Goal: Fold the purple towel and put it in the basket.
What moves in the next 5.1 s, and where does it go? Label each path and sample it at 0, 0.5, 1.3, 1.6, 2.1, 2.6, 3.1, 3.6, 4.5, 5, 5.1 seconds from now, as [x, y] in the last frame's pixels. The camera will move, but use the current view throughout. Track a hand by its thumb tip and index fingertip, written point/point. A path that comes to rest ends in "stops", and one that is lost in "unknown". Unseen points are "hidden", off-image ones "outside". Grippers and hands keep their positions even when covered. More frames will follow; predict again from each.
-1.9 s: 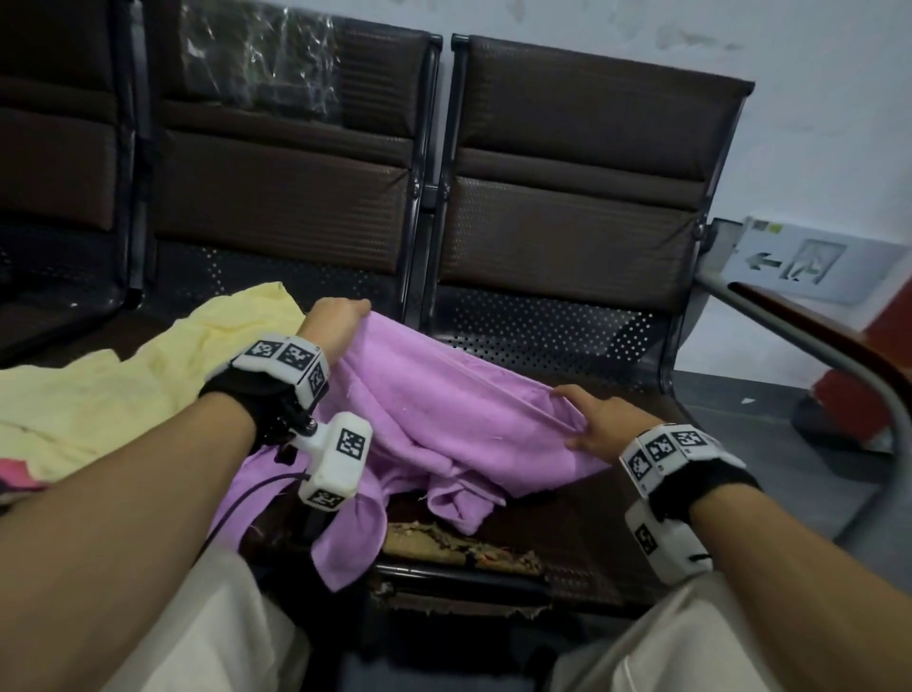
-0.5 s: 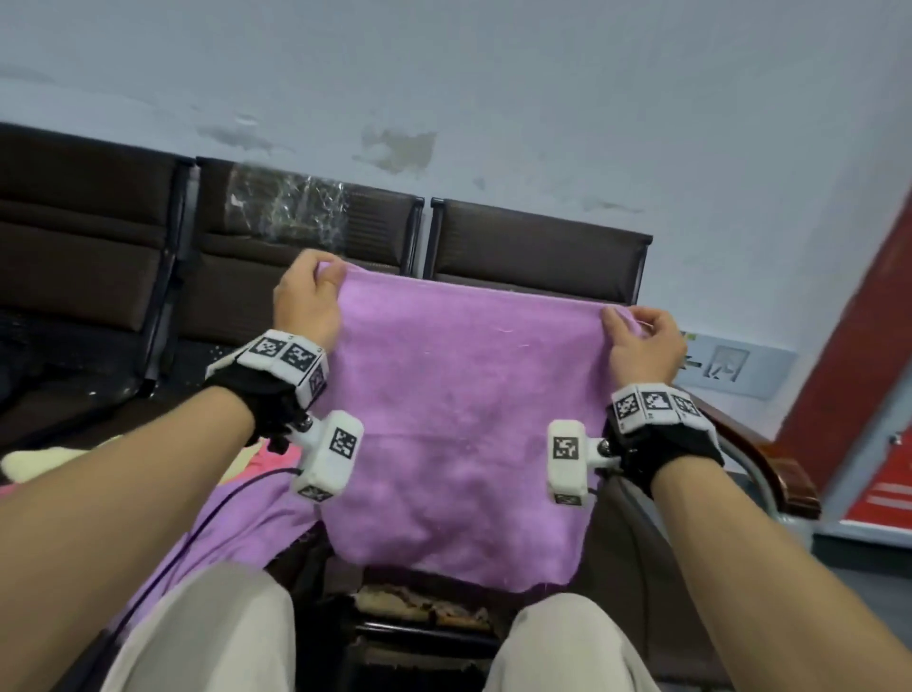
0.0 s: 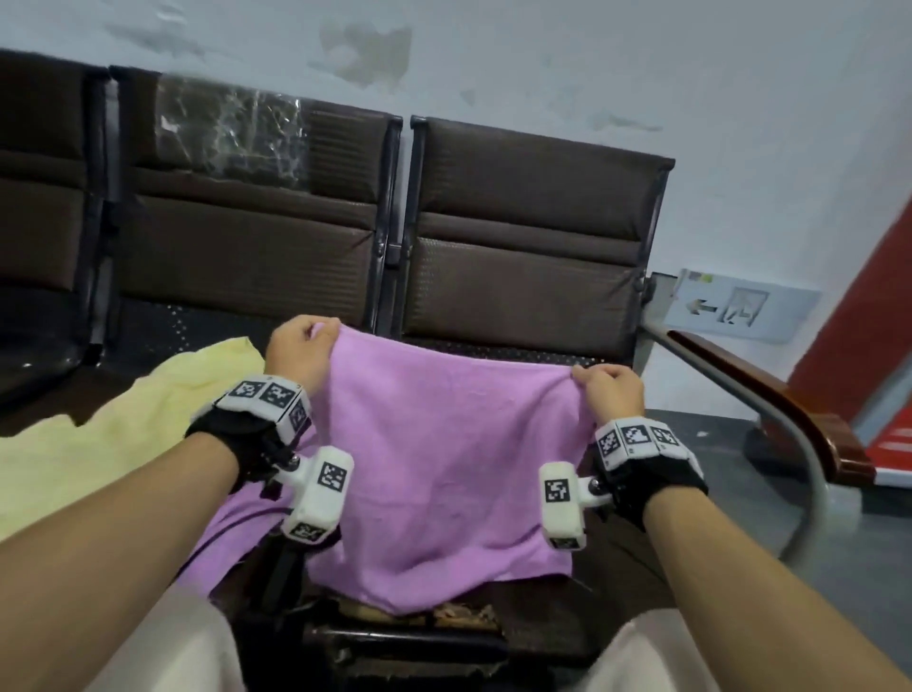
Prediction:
purple towel: [445, 471] [443, 494] [442, 513] [440, 515] [423, 508] [435, 525] [445, 499] [474, 412] [489, 567] [468, 540] [465, 537]
left hand: [337, 321]/[340, 328] [398, 351]/[406, 351] [437, 400]/[444, 409] [441, 422]/[447, 415] [381, 381]/[399, 392] [436, 418]/[432, 427] [415, 408]/[412, 406] [398, 255]/[389, 262] [438, 516]/[437, 526] [420, 464]/[430, 460] [420, 469]/[427, 456]
right hand: [572, 370]/[579, 373] [504, 377]/[491, 374] [442, 411]/[457, 420] [441, 412]/[459, 423] [449, 456]/[478, 462] [485, 485]/[488, 477] [531, 396]/[531, 393] [538, 235]/[541, 236] [551, 499]/[557, 501] [517, 466]/[523, 468] [512, 467]/[520, 468]

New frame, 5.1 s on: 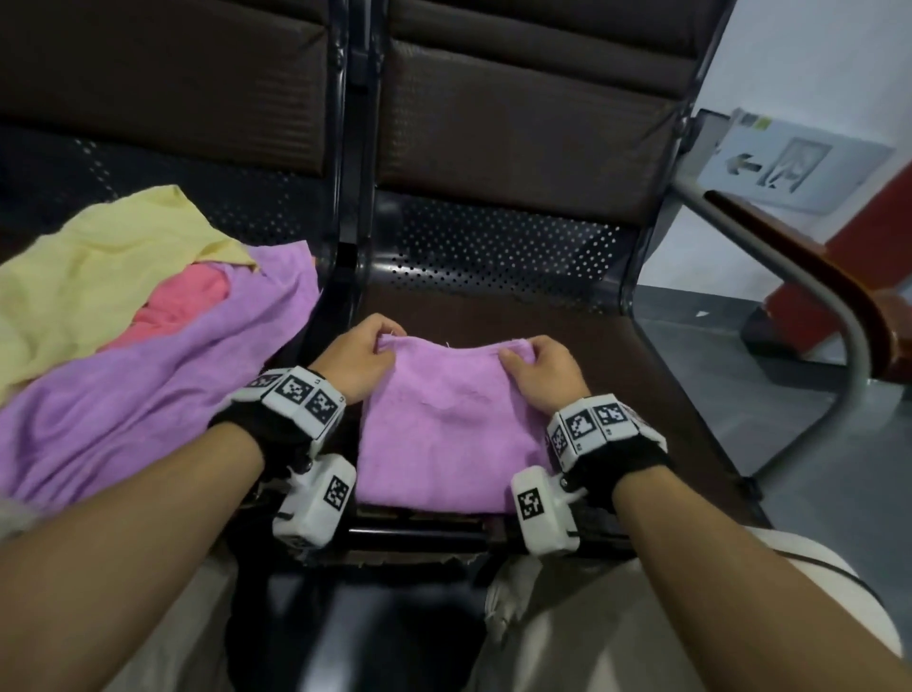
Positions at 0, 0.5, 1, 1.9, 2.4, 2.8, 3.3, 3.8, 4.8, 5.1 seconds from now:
purple towel: [446, 425] [450, 448] [464, 450] [452, 406] [448, 385] hidden outside outside outside hidden
left hand: [395, 352]/[404, 338] [424, 430]/[427, 413] [399, 425]/[393, 429] [403, 398]/[411, 373] [470, 380]/[464, 290] [653, 362]/[626, 310] [808, 653]/[783, 603] outside [625, 396]/[637, 385] [360, 287]/[370, 277]
right hand: [504, 352]/[513, 353] [495, 514]/[482, 457] [517, 429]/[501, 408] [490, 381]/[517, 386] [472, 322]/[490, 300] [889, 214]/[891, 175] outside outside [695, 425]/[679, 425] [415, 303]/[414, 305]

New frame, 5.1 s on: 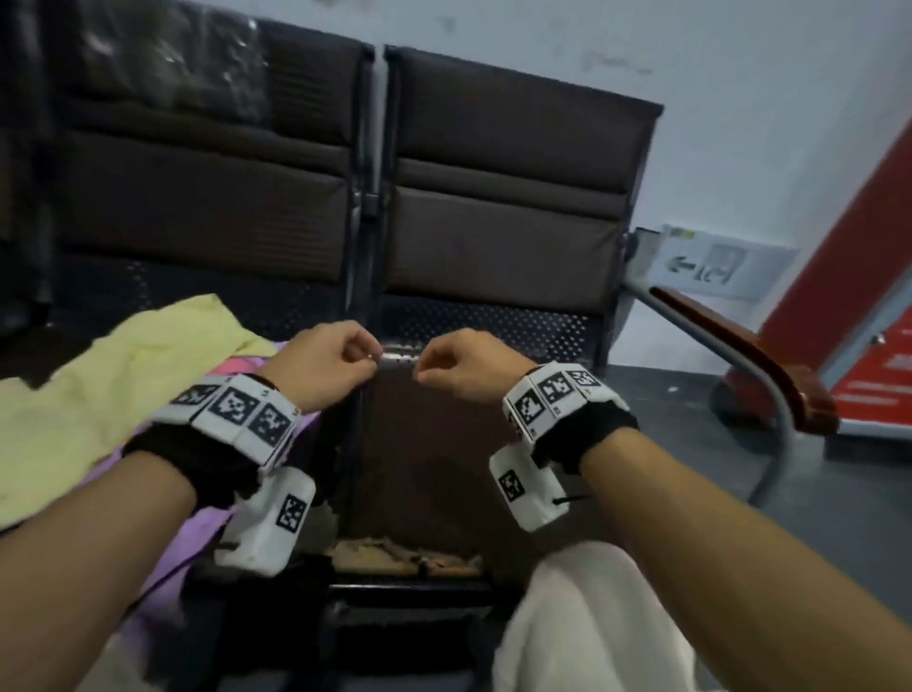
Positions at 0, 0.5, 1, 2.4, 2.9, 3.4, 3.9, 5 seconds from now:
purple towel: [192, 528] [192, 528] [204, 486] [353, 519] [372, 488] [408, 465] [398, 478] [389, 464]
left hand: [369, 365]/[376, 356] [165, 438]/[162, 417] [168, 437]/[168, 437] [379, 458]/[382, 455] [406, 413]/[397, 416] [404, 372]/[400, 393] [373, 387]/[373, 410] [367, 378]/[375, 379]
right hand: [411, 374]/[409, 376] [235, 436]/[227, 412] [255, 436]/[265, 429] [447, 475]/[447, 452] [442, 358]/[435, 368] [477, 357]/[475, 353] [484, 488]/[513, 481] [515, 495]/[508, 471]

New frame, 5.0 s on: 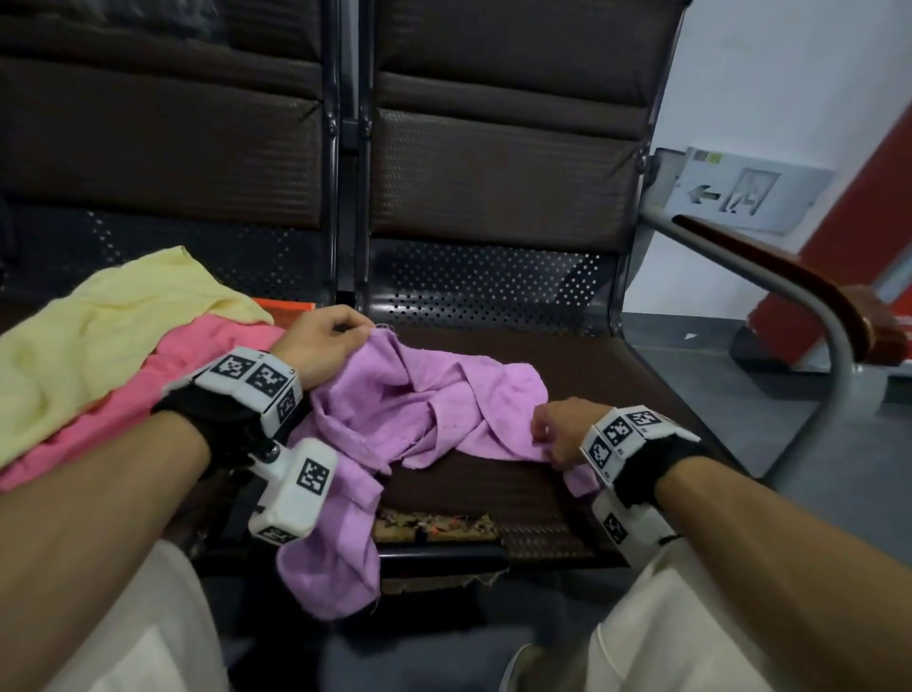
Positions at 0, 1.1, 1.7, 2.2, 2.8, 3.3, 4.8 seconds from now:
purple towel: [399, 428] [380, 417] [362, 418] [367, 428] [385, 426] [339, 408] [355, 405]
left hand: [368, 328]/[377, 329] [366, 357]/[352, 370] [333, 277]/[335, 270] [369, 330]/[375, 328] [385, 323]/[399, 320] [256, 277]/[281, 291] [206, 286]/[214, 296]
right hand: [544, 461]/[534, 434] [476, 270]/[461, 276] [426, 348]/[409, 344] [387, 330]/[378, 328] [390, 321]/[414, 329] [432, 413]/[474, 406] [517, 342]/[539, 342]

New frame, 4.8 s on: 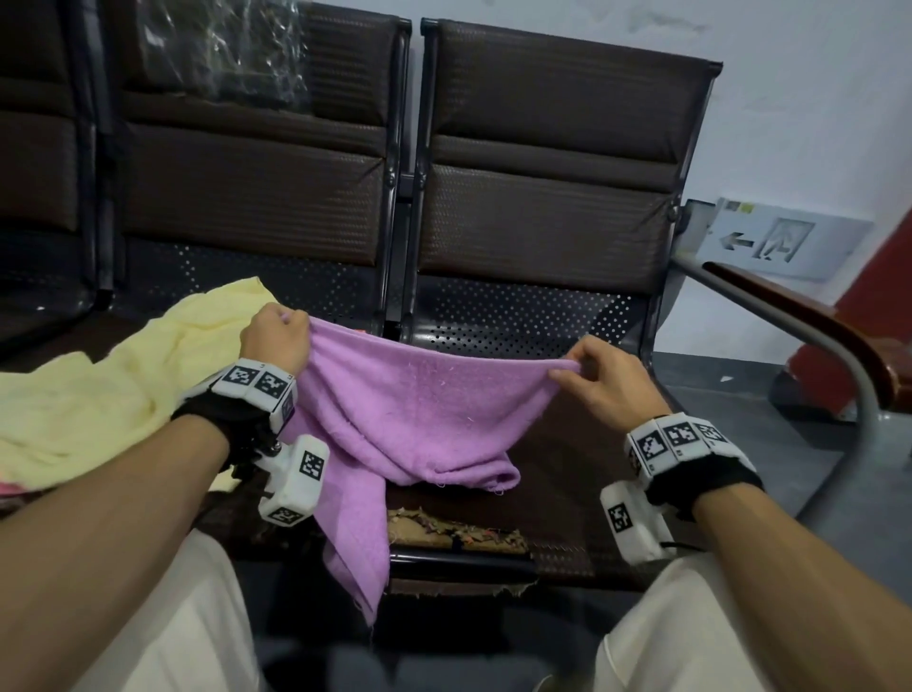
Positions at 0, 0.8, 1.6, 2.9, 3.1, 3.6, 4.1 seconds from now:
purple towel: [406, 421] [484, 282] [466, 415] [448, 439] [444, 436] [440, 432] [448, 434]
left hand: [292, 313]/[295, 322] [253, 102]/[275, 98] [391, 294]/[404, 286] [439, 341]/[464, 343] [419, 326]/[443, 335] [421, 301]/[419, 320] [424, 355]/[407, 354]
right hand: [551, 373]/[572, 374] [716, 140]/[717, 147] [563, 327]/[555, 315] [435, 356]/[463, 340] [446, 362]/[457, 347] [478, 383]/[465, 357] [507, 356]/[502, 359]

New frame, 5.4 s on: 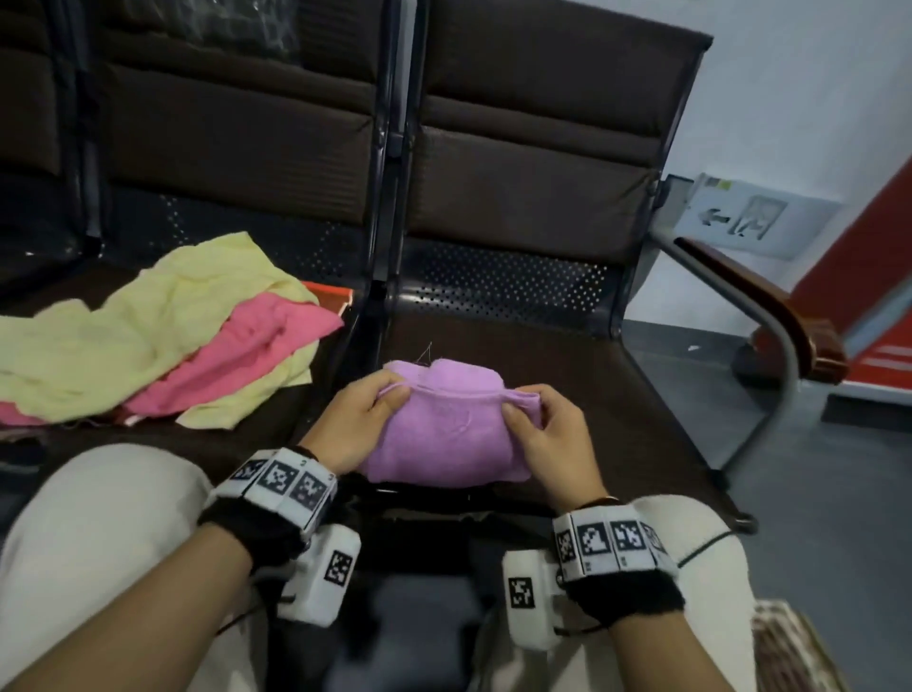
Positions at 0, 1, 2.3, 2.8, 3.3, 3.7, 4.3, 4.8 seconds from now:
purple towel: [449, 425] [449, 402] [437, 404] [425, 400] [591, 349] outside outside [685, 682]
left hand: [406, 390]/[411, 404] [425, 379]/[431, 370] [402, 386]/[408, 381] [448, 386]/[434, 326] [570, 372]/[562, 331] [761, 410]/[759, 399] [710, 678]/[691, 661] [708, 627]/[712, 637]
right hand: [505, 408]/[504, 404] [476, 452]/[473, 419] [477, 396]/[509, 408] [466, 374]/[479, 362] [618, 287]/[646, 259] outside outside [744, 674]/[739, 658]

